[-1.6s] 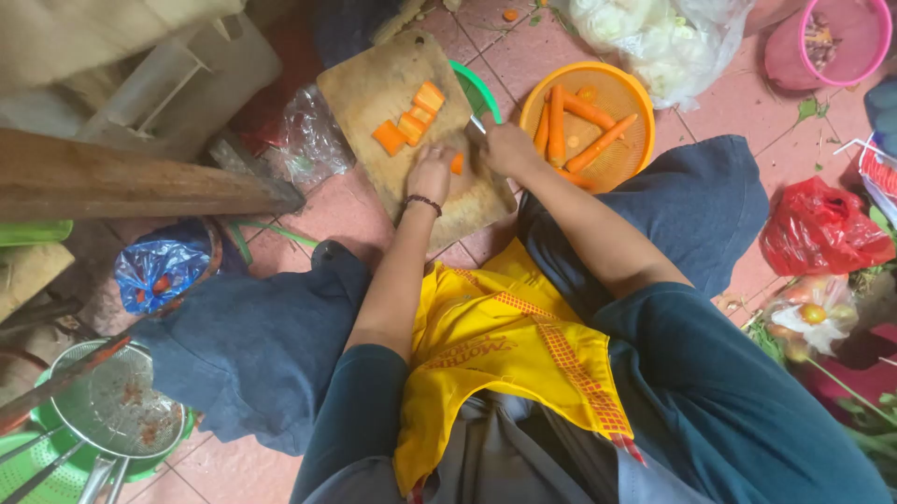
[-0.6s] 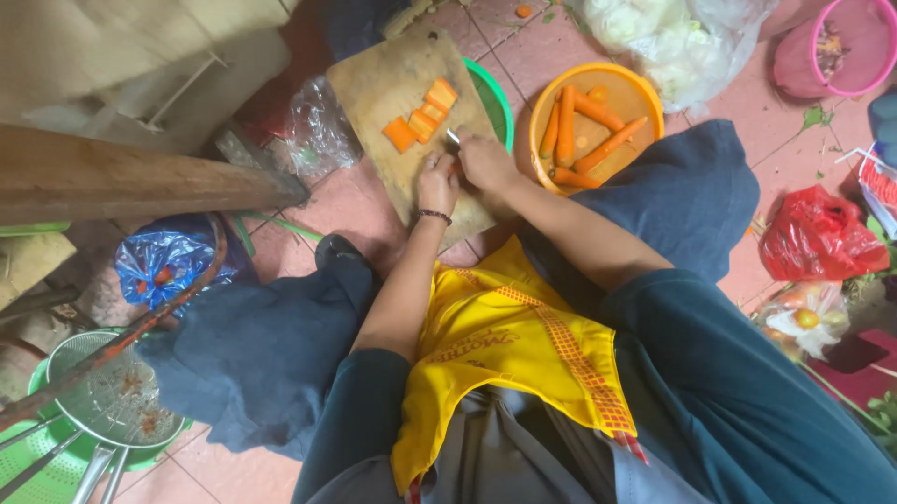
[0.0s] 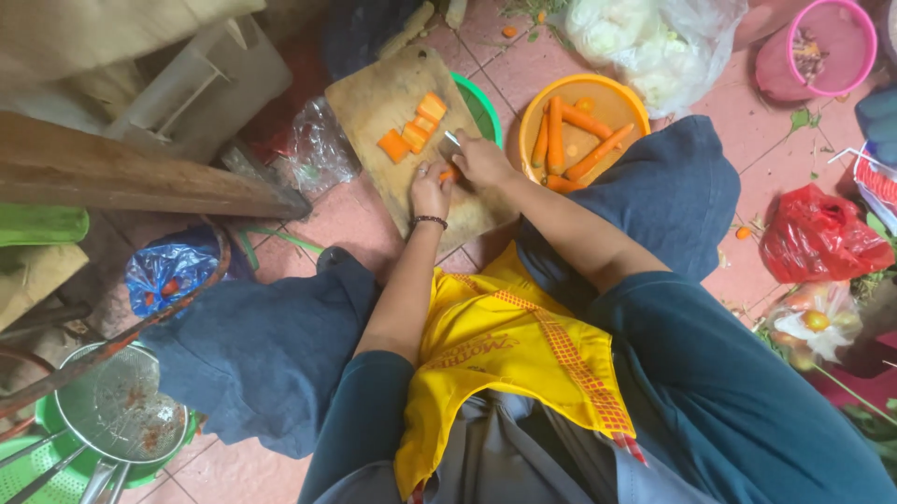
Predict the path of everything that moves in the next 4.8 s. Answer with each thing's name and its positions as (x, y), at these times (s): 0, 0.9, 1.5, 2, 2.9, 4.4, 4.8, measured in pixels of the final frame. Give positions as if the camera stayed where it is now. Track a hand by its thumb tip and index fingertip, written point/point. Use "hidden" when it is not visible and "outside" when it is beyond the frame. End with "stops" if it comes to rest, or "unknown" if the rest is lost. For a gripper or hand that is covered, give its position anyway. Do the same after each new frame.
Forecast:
metal crinkle cutter: (453, 141) (456, 145) (444, 149) (437, 155) (437, 153) (459, 133) (441, 165)
wooden cutting board: (422, 153) (422, 153) (422, 153) (422, 153) (422, 153) (422, 153) (422, 130)
orange carrot chunk: (447, 175) (450, 175) (447, 174) hidden hidden (444, 157) (454, 135)
left hand: (449, 179)/(446, 168) (446, 180)/(446, 168) (443, 174)/(444, 167) (438, 178)/(441, 162) (440, 171)/(439, 165) (426, 161)/(419, 154) (388, 167)/(367, 149)
right hand: (455, 158)/(459, 136) (456, 155)/(463, 137) (452, 158)/(457, 149) (452, 164)/(452, 153) (450, 163)/(453, 154) (459, 133)/(469, 114) (443, 170)/(445, 148)

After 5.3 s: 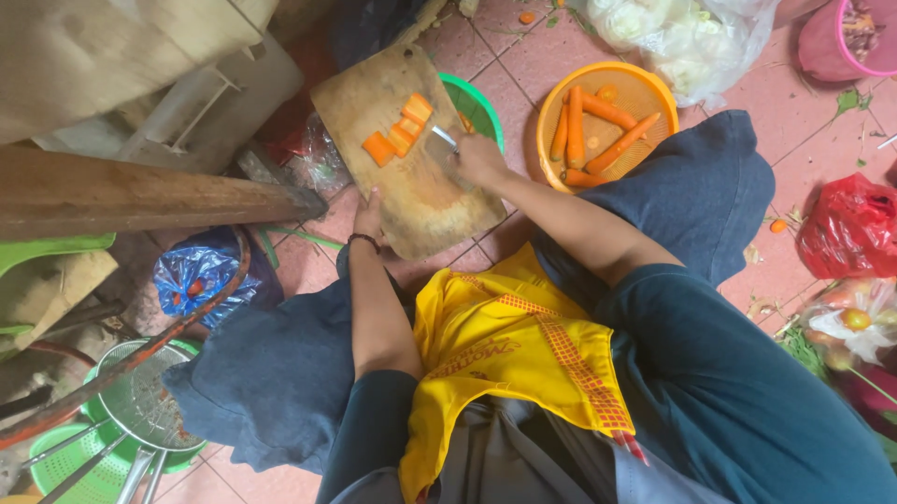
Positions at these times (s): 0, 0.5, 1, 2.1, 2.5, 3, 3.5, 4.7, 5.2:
metal crinkle cutter: (444, 147) (454, 135) (467, 134) (425, 164) (427, 160) (430, 161) (433, 161) (433, 158) (435, 150)
orange carrot chunk: (399, 140) (399, 140) (394, 164) (397, 176) (390, 181) (395, 183) (400, 182) (410, 171) (409, 181)
left hand: (375, 185)/(373, 183) (396, 167)/(372, 150) (409, 177)/(391, 144) (434, 187)/(430, 172) (434, 179)/(426, 172) (434, 183)/(426, 177) (432, 182)/(426, 175) (436, 187)/(434, 163) (444, 184)/(434, 167)
right hand: (449, 160)/(450, 139) (458, 143)/(468, 125) (474, 140)/(481, 122) (443, 171)/(437, 156) (438, 174)/(439, 157) (440, 176)/(443, 157) (442, 172)/(441, 153) (453, 171)/(447, 157) (443, 167)/(450, 150)

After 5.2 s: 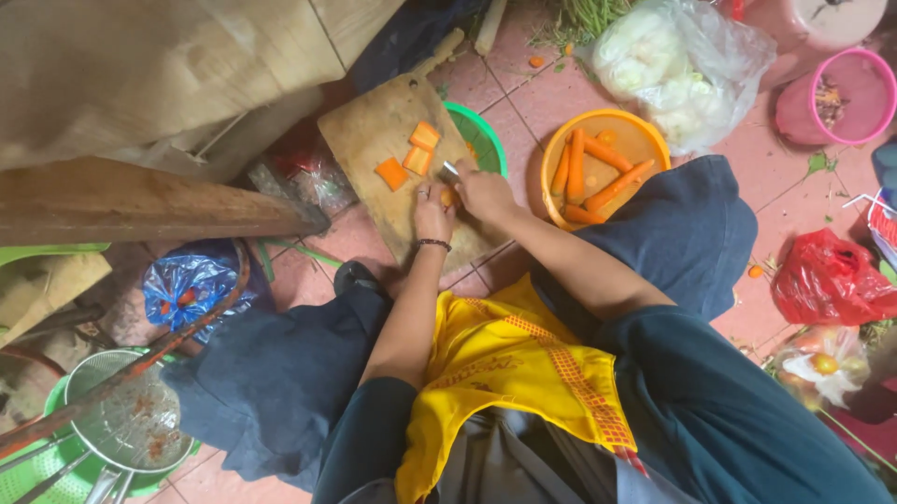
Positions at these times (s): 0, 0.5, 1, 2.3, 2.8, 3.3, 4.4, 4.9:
metal crinkle cutter: (450, 171) (440, 184) (442, 175) (446, 174) (437, 182) (476, 126) (513, 112) (535, 100)
orange carrot chunk: (447, 199) (443, 197) (440, 196) (442, 198) (458, 170) hidden hidden hidden
left hand: (453, 205)/(445, 187) (444, 209)/(441, 184) (445, 207)/(439, 189) (446, 207)/(439, 192) (381, 200)/(351, 198) (386, 190)/(374, 187) (340, 153)/(331, 128) (359, 155)/(348, 133)
right hand: (457, 188)/(465, 172) (458, 193)/(457, 182) (449, 191)/(454, 172) (449, 189)/(453, 173) (446, 197)/(444, 167) (485, 140)/(488, 125) (514, 123)/(507, 95) (541, 110)/(544, 86)

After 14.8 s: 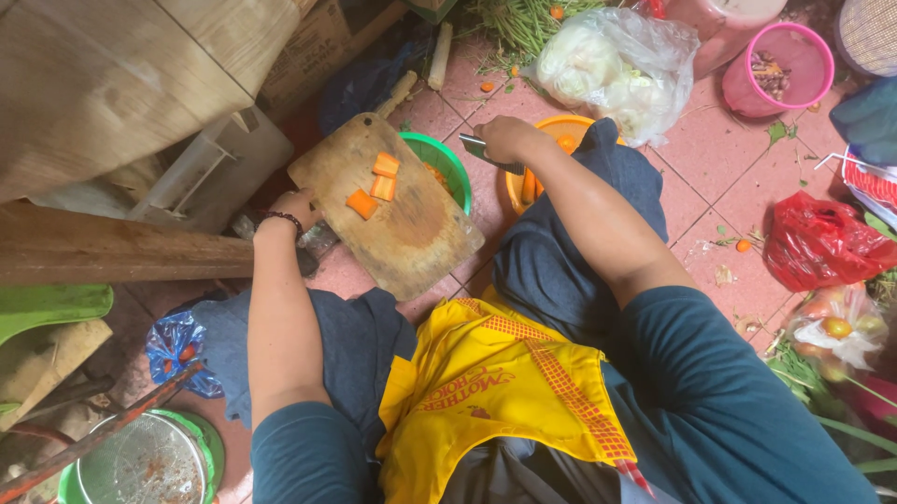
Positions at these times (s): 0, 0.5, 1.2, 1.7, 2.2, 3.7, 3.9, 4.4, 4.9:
metal crinkle cutter: (482, 150) (481, 151) (484, 157) (481, 157) (480, 155) (535, 153) stops
pale orange carrot chunk: (383, 188) (383, 188) (383, 188) (383, 188) (383, 188) (405, 214) (409, 219) stops
left hand: (322, 214)/(311, 194) (321, 215)/(310, 196) (324, 220)/(312, 199) (321, 220)/(310, 203) (321, 221)/(310, 203) (413, 221)/(394, 200) (417, 225)/(402, 203) (387, 214)/(377, 197) (338, 228)/(329, 222)
right hand: (491, 151)/(483, 142) (491, 151)/(482, 143) (493, 158)/(485, 150) (489, 158)/(482, 149) (487, 160)/(478, 147) (535, 152)/(530, 134) (530, 151)/(526, 134) (530, 146)/(523, 131) (528, 153)/(522, 141)

